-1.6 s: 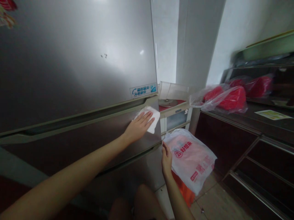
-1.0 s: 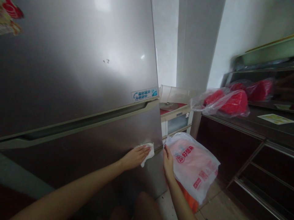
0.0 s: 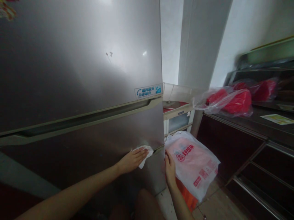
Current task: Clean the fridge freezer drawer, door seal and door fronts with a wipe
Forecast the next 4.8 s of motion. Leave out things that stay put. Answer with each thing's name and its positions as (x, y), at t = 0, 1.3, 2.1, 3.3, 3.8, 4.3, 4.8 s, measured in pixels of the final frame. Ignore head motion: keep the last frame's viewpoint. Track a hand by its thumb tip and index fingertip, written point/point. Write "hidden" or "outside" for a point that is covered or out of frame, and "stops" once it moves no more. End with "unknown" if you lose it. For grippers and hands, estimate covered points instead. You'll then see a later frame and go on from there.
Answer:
white wipe: (144, 155) (142, 154) (129, 124) (120, 130) (123, 166) (107, 169) (94, 130)
left hand: (143, 160)/(149, 155) (143, 159)/(148, 153) (125, 133)/(135, 128) (115, 138)/(126, 131) (119, 170)/(130, 164) (105, 175)/(117, 171) (86, 142)/(102, 132)

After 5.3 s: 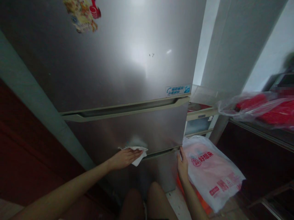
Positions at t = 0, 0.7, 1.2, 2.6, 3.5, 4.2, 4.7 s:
white wipe: (137, 155) (129, 120) (132, 155) (133, 154) (142, 166) (140, 175) (130, 183)
left hand: (134, 158)/(144, 155) (125, 124)/(138, 119) (127, 157)/(139, 154) (127, 156)/(138, 153) (138, 160)/(139, 161) (138, 168)/(138, 172) (119, 168)/(124, 165)
right hand: (178, 153)/(180, 147) (178, 154)/(180, 147) (178, 154)/(180, 147) (177, 154)/(180, 147) (171, 155)/(169, 148) (145, 167)/(145, 168) (132, 182)/(133, 181)

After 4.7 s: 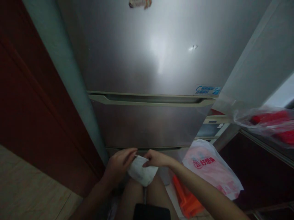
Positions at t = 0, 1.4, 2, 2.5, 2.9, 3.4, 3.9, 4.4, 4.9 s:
white wipe: (142, 170) (93, 110) (103, 135) (106, 139) (95, 114) (102, 133) (113, 140) (100, 105) (103, 111)
left hand: (134, 154)/(137, 153) (100, 191)/(110, 187) (100, 195)/(110, 192) unknown
right hand: (143, 170)/(144, 169) (95, 120)/(92, 117) (103, 142)/(98, 137) (111, 145)/(112, 146) (100, 122)/(98, 122) (103, 140)/(98, 135) (118, 146)/(116, 147) (102, 114)/(94, 110) (106, 120)/(98, 115)

